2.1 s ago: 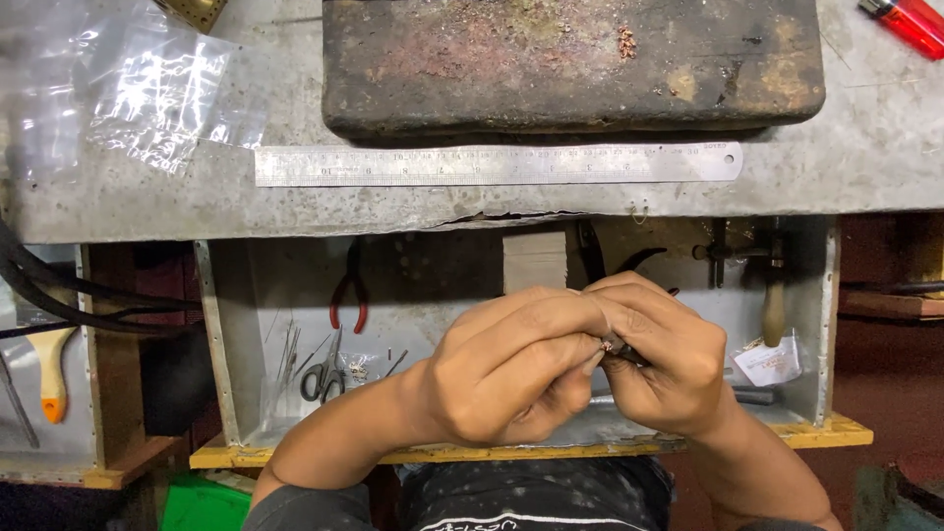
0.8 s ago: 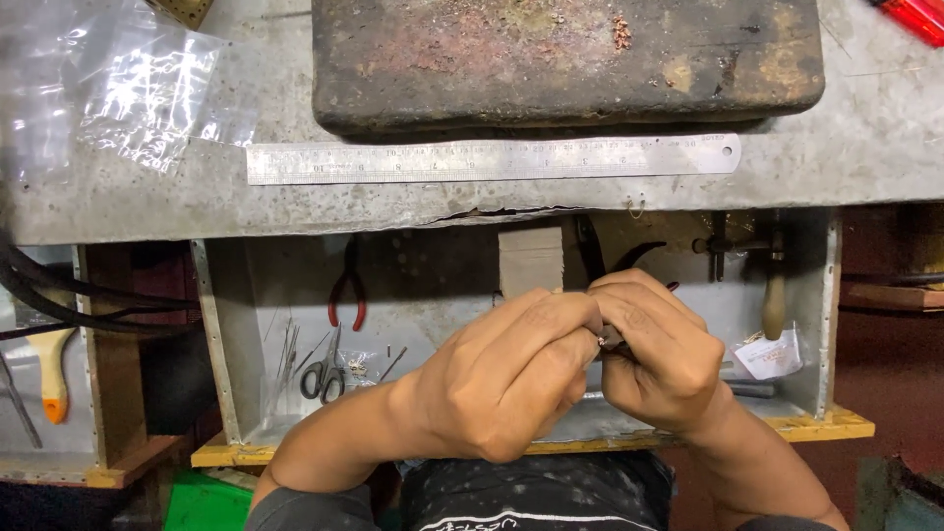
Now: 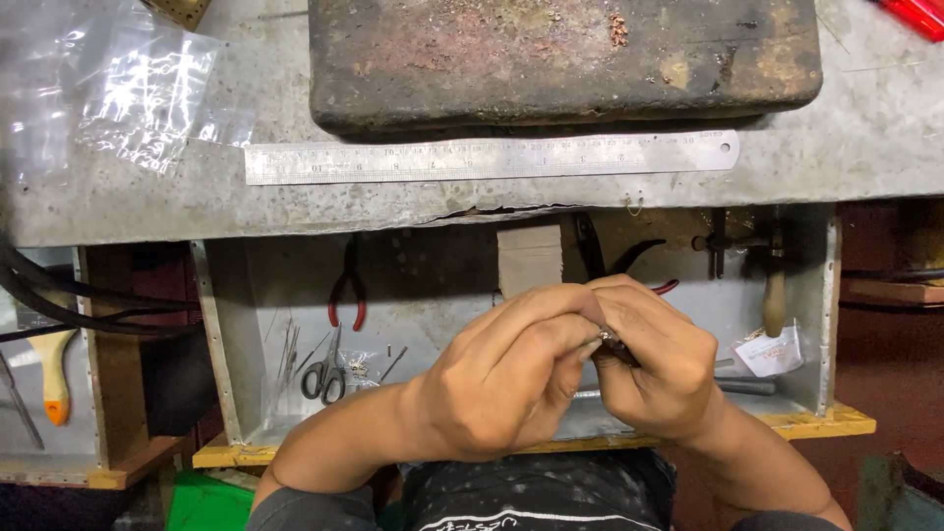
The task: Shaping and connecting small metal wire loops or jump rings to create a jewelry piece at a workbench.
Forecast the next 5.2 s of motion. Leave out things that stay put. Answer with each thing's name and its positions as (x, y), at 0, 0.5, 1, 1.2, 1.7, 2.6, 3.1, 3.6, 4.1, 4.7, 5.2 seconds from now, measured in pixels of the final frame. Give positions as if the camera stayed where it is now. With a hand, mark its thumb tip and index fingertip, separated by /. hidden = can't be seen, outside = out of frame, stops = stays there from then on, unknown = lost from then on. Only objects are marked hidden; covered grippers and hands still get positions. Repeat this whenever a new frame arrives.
thin metal chain jewelry piece: (605, 338) (595, 323) (595, 321) (596, 322) (592, 323) (595, 332) (592, 326) (604, 345) (594, 344) (590, 353) (598, 353)
black and red handled pliers: (622, 353) (614, 350) (615, 349) (614, 349) (609, 349) (606, 351) (624, 325) (632, 332) (626, 331) (629, 335) (637, 333)
left hand: (579, 362)/(591, 324) (578, 342)/(577, 319) (582, 354)/(578, 322) (578, 351)/(578, 326) (584, 367)/(577, 326) (570, 344)/(579, 334) (576, 336)/(580, 326) (588, 345)/(592, 346) (579, 343)/(581, 347) (579, 344)/(577, 358) (584, 344)/(586, 357)
right hand: (600, 316)/(579, 316) (592, 325)/(575, 305) (595, 326)/(575, 308) (598, 324)/(576, 305) (594, 324)/(573, 308) (604, 328)/(572, 322) (626, 309)/(589, 282) (664, 290)/(629, 272) (665, 296)/(622, 274) (669, 307)/(618, 285) (677, 298)/(626, 277)

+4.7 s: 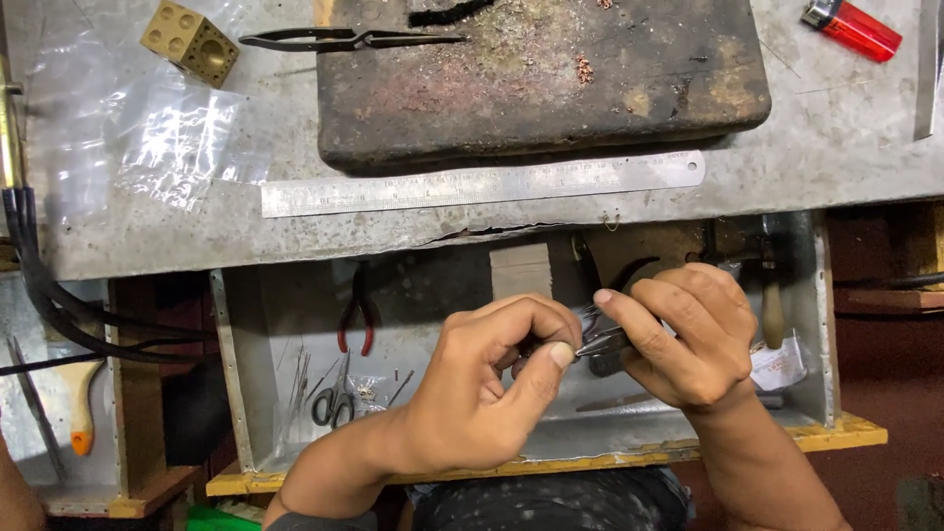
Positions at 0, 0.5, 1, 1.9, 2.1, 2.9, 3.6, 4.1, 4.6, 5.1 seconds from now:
thin metal chain jewelry piece: (577, 353) (583, 352) (582, 343) (596, 355) (594, 353) (582, 343) (501, 420) outside (434, 417) (480, 300)
black and red handled pliers: (619, 341) (627, 338) (680, 337) (659, 373) (664, 371) (677, 346) (666, 340) stops
silver rotary tool handpiece: hidden hidden hidden hidden hidden hidden hidden (836, 458) (824, 451) (801, 437)
left hand: (565, 344)/(565, 358) (569, 343)/(574, 358) (571, 340)/(580, 346) (586, 355)/(589, 356) (586, 351)/(587, 360) (577, 348)/(569, 359) (477, 391)/(472, 394) (422, 499)/(430, 508) (423, 421)/(435, 420) (471, 301)/(482, 302)
right hand: (652, 311)/(605, 294) (659, 302)/(611, 285) (635, 317)/(628, 294) (609, 347)/(604, 343) (604, 347)/(604, 345) (607, 333)/(607, 325) outside (822, 428)/(810, 455) unknown

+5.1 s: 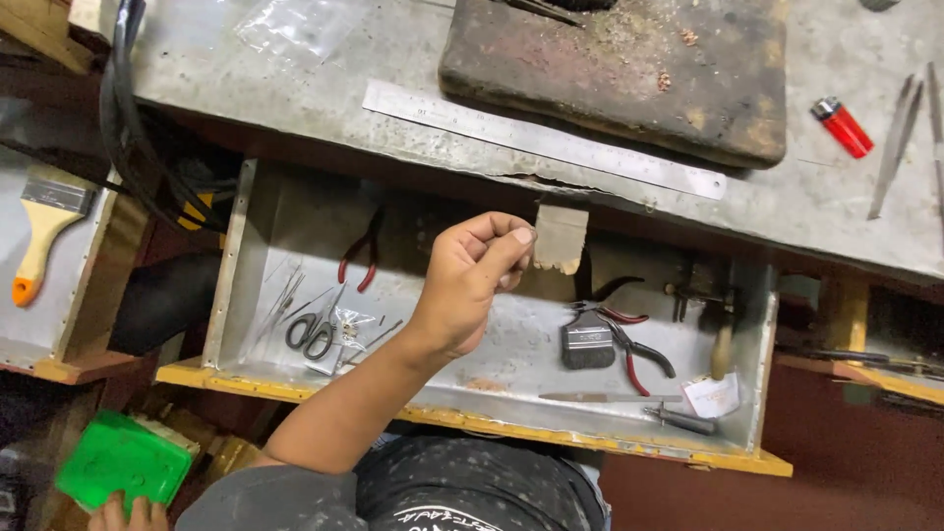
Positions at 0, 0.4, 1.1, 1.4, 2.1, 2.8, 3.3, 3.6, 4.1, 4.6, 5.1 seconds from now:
thin metal chain jewelry piece: (534, 236) (550, 240) (544, 244) (544, 245) (549, 244) (546, 247) (526, 283) (539, 332) (510, 356) (507, 343) (536, 254)
silver rotary tool handpiece: (737, 442) (746, 350) (621, 314) (621, 314) (621, 311) (641, 328) outside outside hidden hidden hidden
left hand: (527, 235)/(535, 239) (542, 241)/(547, 243) (539, 242)/(541, 248) (540, 244)/(541, 249) (544, 244)/(543, 249) (542, 242)/(539, 250) (535, 253)/(531, 254) (555, 260)/(550, 262) (562, 260)/(563, 260) (575, 236)/(563, 251) (526, 253)/(517, 266)

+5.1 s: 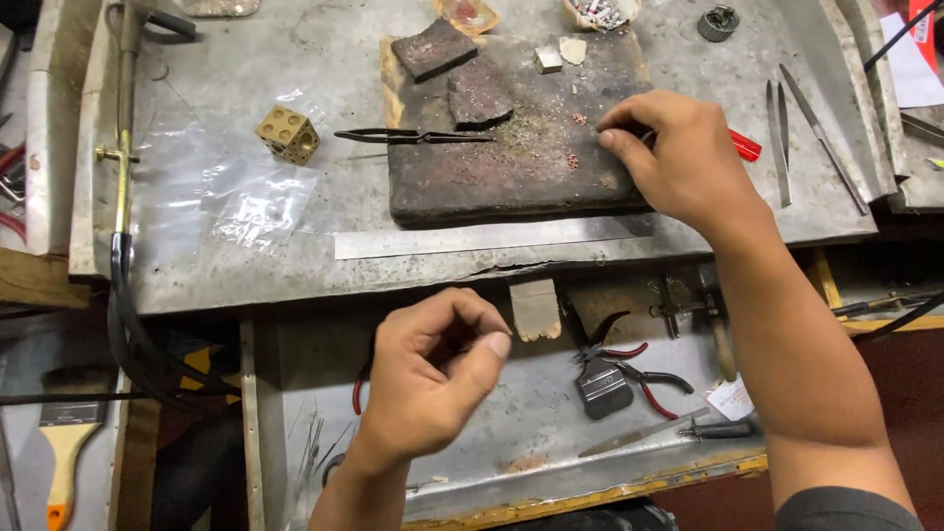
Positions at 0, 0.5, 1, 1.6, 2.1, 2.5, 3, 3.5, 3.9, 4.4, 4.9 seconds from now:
thin metal chain jewelry piece: (510, 336) (524, 334) (532, 304) (589, 344) (593, 346) (556, 327) (551, 321) (584, 325) (585, 322) stops
dark red handled cutters: (597, 350) (597, 350) (597, 350) (597, 350) (597, 350) (606, 336) (665, 334) (600, 344) (597, 343) stops
tiny copper bead: hidden (572, 160) (614, 162) (594, 344) hidden hidden hidden hidden hidden hidden hidden
left hand: (502, 338)/(498, 352) (518, 340)/(511, 354) (527, 308)/(527, 319) (585, 342)/(582, 348) (588, 344)/(584, 358) (547, 325)/(551, 336) (540, 319)/(548, 336) (577, 323)/(569, 355) (577, 321)/(570, 352) (576, 318)/(565, 350) (576, 318)/(559, 351)
right hand: (609, 138)/(604, 129) (578, 162)/(581, 160) (626, 162)/(620, 178) (604, 344)/(605, 342) (640, 315)/(638, 325) (629, 353)/(598, 336) (609, 353)/(626, 321) (589, 320)/(577, 311) stops

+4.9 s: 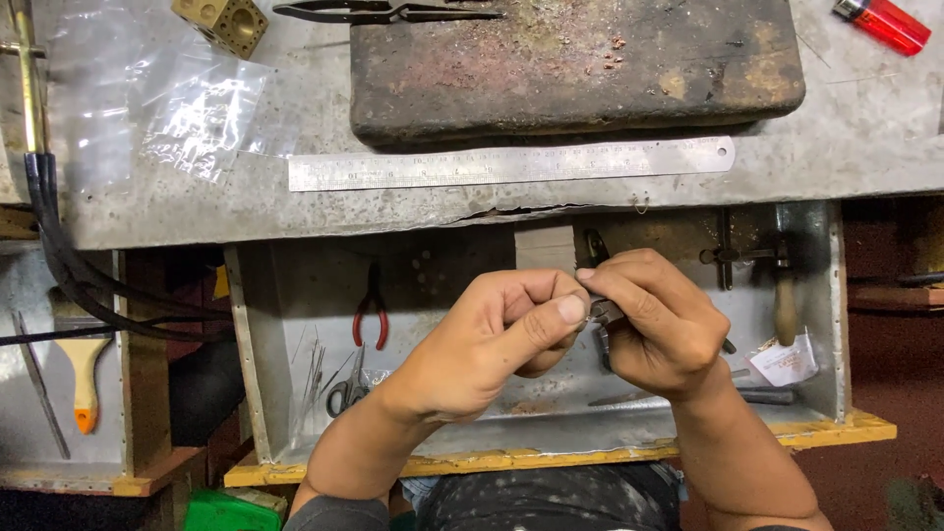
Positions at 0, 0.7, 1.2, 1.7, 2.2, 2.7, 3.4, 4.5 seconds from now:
thin metal chain jewelry piece: (590, 301) (606, 298) (609, 309) (615, 339) (623, 358) (600, 333) (630, 333) (606, 311)
dark red handled cutters: (609, 310) (621, 306) (622, 313) (629, 338) (637, 348) (638, 285) hidden hidden
left hand: (581, 304)/(555, 341) (594, 302)/(598, 282) (587, 317)/(600, 298) (596, 337)/(612, 323) (602, 350)/(617, 343) (585, 327)/(597, 327) (623, 337)/(631, 331) (606, 316)/(603, 311)
right hand: (615, 284)/(587, 274) (628, 285)/(601, 268) (611, 291)/(596, 275) (616, 316)/(597, 320) (614, 347)/(590, 343) (625, 291)/(627, 279) (661, 339)/(662, 340) (695, 328)/(698, 328)

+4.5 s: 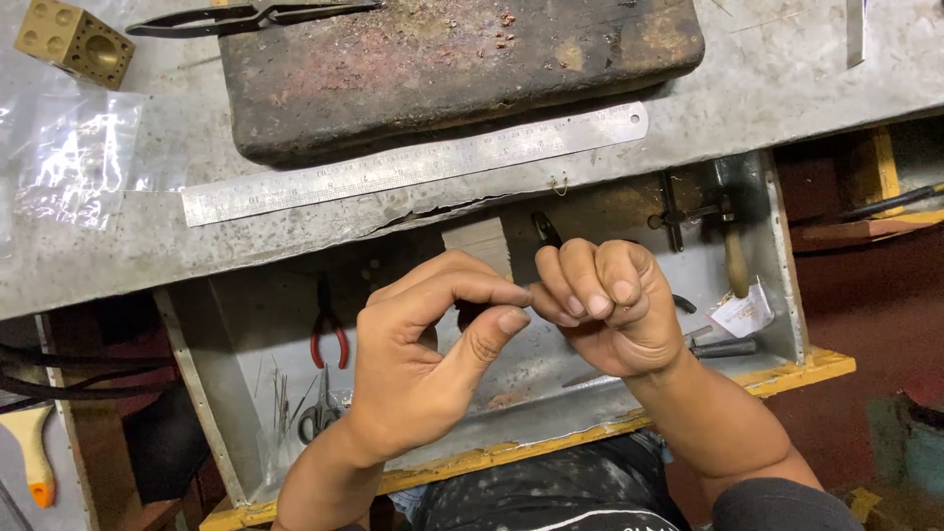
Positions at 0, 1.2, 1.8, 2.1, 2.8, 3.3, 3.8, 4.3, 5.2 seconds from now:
thin metal chain jewelry piece: (529, 302) (584, 327) (588, 340) (576, 336) (579, 319) (565, 332) (476, 345) (480, 360) (526, 348)
black and red handled pliers: (680, 302) (680, 302) (680, 302) hidden hidden hidden (640, 307) (618, 358) (566, 334)
left hand: (525, 310)/(526, 303) (573, 324)/(579, 322) (569, 341)/(583, 335) (558, 335)/(565, 333) (565, 328)/(572, 308) (547, 329)/(560, 322) (454, 333)/(477, 324) (459, 363)/(483, 340) (511, 358)/(523, 333)
right hand: (620, 306)/(626, 304) (589, 324)/(577, 310) (583, 343)/(584, 325) (580, 340)/(600, 323) (585, 316)/(588, 311) (615, 303)/(602, 294) (658, 320)/(640, 286) (571, 337)/(599, 292) (574, 286)/(574, 277)

